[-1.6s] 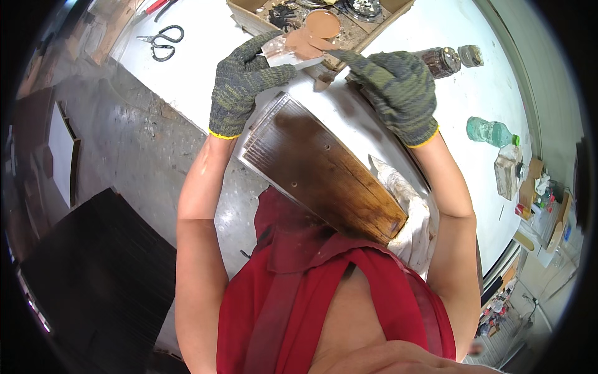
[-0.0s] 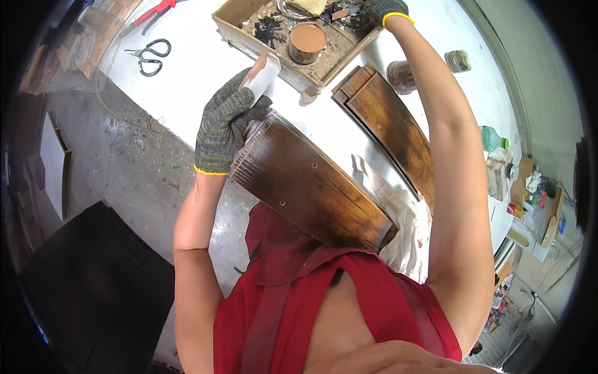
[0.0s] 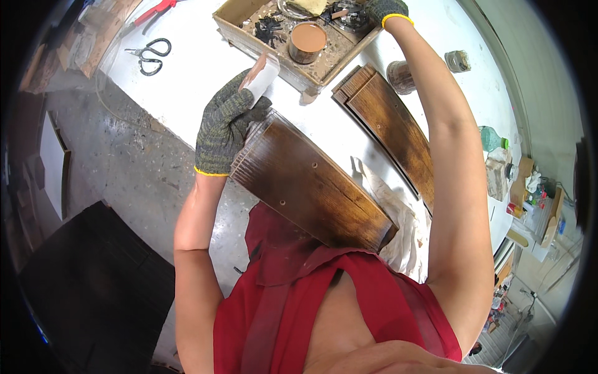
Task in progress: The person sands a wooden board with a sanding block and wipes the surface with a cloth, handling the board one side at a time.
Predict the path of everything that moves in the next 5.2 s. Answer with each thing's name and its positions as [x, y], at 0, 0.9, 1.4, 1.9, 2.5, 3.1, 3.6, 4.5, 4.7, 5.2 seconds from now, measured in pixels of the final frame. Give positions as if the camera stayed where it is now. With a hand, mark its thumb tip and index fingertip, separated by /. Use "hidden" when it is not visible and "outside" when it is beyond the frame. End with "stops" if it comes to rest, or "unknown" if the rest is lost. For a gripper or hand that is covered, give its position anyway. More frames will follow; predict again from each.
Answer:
white scraper with brown filler: [262, 75] [209, 113] [205, 144] [206, 166] [430, 246] [449, 251] [452, 253] [251, 164] [252, 158] [326, 96]
stained white cloth: [404, 224] [404, 224] [404, 224] [404, 224] [404, 224] [391, 227] [235, 124] [320, 229] [320, 228] [315, 227]
dark brown glass jar: [402, 77] [429, 41] [310, 33] [312, 37] [312, 37] hidden hidden hidden hidden hidden
left hand: [246, 90]/[255, 74] [199, 136]/[207, 109] [198, 165]/[205, 141] [203, 201]/[213, 148] [398, 262]/[407, 224] [408, 268]/[418, 256] [226, 129]/[210, 109] [323, 244]/[339, 237] stops
right hand: [365, 1]/outside [447, 48]/[464, 19] [314, 17]/outside [338, 151]/[337, 85] [417, 278]/[430, 236] [444, 265]/[448, 243] [448, 268]/[455, 241] [245, 190]/[272, 132] [255, 170]/[258, 129] [317, 114]/[351, 76]

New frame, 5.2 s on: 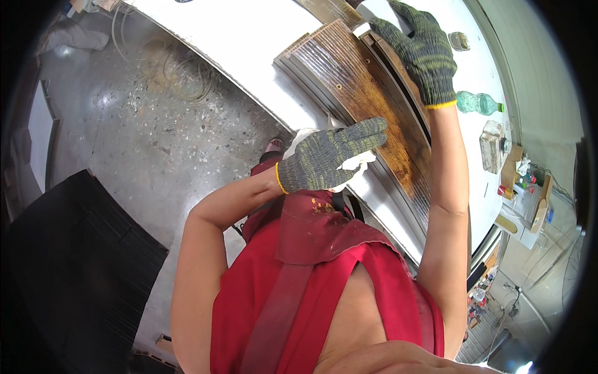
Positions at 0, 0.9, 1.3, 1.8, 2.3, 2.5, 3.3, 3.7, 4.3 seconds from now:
white scraper with brown filler: [381, 13] [389, 53] [386, 51] [394, 51] [392, 48] [390, 50] [354, 21] [354, 22] [383, 60]
stained white cloth: [341, 157] [309, 53] [295, 66] [281, 67] [300, 42] [275, 70] [272, 167] [273, 164] [280, 171]
left hand: [357, 161]/[377, 149] [345, 19]/[346, 12] [302, 37]/[311, 28] [301, 51]/[307, 35] [326, 23]/[331, 16] [298, 51]/[305, 35] [271, 141]/[274, 137] [280, 143]/[285, 130] [296, 153]/[297, 150]
right hand: [378, 20]/[398, 7] [383, 71]/[397, 48] [383, 68]/[394, 43] [397, 65]/[399, 45] [396, 64]/[398, 42] [396, 69]/[400, 47] [349, 29]/[378, 20] [348, 35]/[375, 28] [375, 69]/[401, 63]

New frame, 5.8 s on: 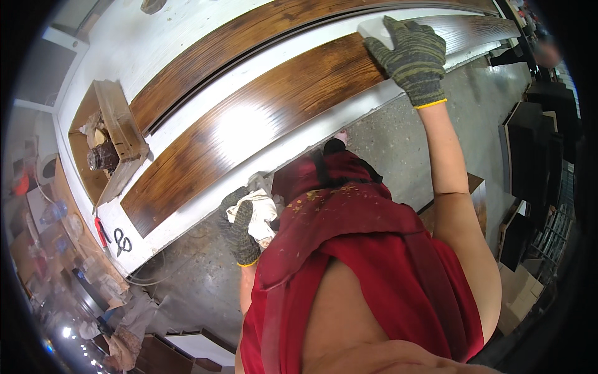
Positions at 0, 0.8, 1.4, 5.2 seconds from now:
white scraper with brown filler: [376, 34] [385, 23] [428, 18] [496, 10]
stained white cloth: [259, 215] [356, 164] [348, 141] hidden
left hand: [246, 204]/[242, 192] [347, 156]/[331, 140] [334, 143]/[315, 126] unknown
right hand: [363, 42]/[384, 17] [385, 33]/[394, 10] [423, 24]/[435, 11] [497, 13]/[500, 9]

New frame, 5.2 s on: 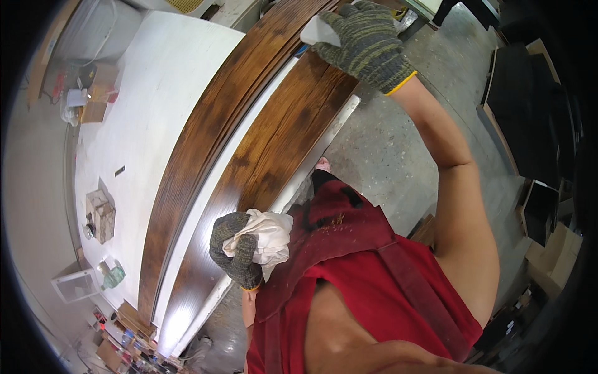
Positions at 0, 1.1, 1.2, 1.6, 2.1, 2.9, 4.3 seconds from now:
white scraper with brown filler: [320, 33] [347, 12] [363, 10] [385, 9] [416, 13] outside [373, 51]
stained white cloth: hidden [261, 231] [248, 222] [300, 126] [347, 56] [240, 205] [185, 306]
right hand: [325, 43]/[337, 11] [349, 29]/outside [363, 21]/outside [415, 11]/outside [427, 30]/[416, 11] [420, 1]/outside [317, 50]/[315, 25]

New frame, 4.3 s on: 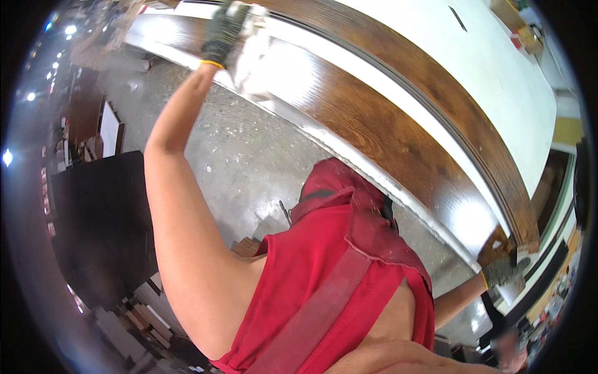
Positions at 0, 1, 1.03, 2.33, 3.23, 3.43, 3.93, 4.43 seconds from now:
white scraper with brown filler: [512, 285] [518, 275] [520, 272] [508, 262] [496, 313] [519, 292] [513, 293] [501, 306]
stained white cloth: [252, 51] [231, 40] [236, 41] [468, 224] [497, 265] [487, 247] [477, 226] [477, 226]
left hand: [264, 29]/[264, 17] [228, 18]/[235, 4] [236, 21]/[245, 7] [492, 220]/[503, 221] [510, 265]/[515, 269] [497, 239]/[508, 239] [492, 217]/[502, 212] [492, 216]/[503, 212]
right hand: [519, 257]/[527, 256] [521, 261]/[527, 258] [521, 263]/[526, 260] [496, 259]/[507, 265] [490, 316]/[497, 314] [517, 298]/[518, 296] [513, 296]/[512, 296] [499, 310]/[502, 308]

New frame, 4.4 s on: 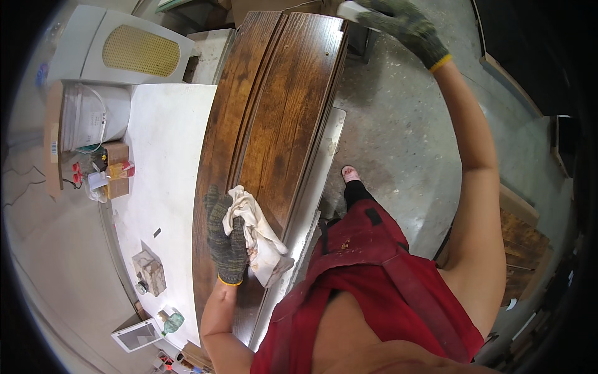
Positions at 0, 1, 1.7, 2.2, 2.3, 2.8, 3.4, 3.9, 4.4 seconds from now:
white scraper with brown filler: [355, 13] [366, 22] [319, 160] [378, 23] [371, 38] [320, 145] [309, 165] [271, 241] [254, 273]
stained white cloth: [257, 234] [239, 243] [219, 289] [218, 294] [219, 299] [209, 310] [205, 317] [205, 320] [207, 322]
left hand: [237, 220]/[227, 199] [204, 242]/[190, 224] [216, 322]/[189, 317] [212, 332]/[186, 323] [212, 333]/[187, 325] [212, 338]/[195, 341] [208, 343]/[194, 346] [209, 340]/[197, 345] [212, 341]/[202, 346]
right hand: [360, 19]/[359, 2] [365, 30]/[370, 6] [328, 175]/[317, 134] [358, 22]/outside [367, 16]/outside [327, 158]/[316, 128] [313, 178]/[299, 155] [283, 254]/[267, 237] [266, 278]/[248, 265]

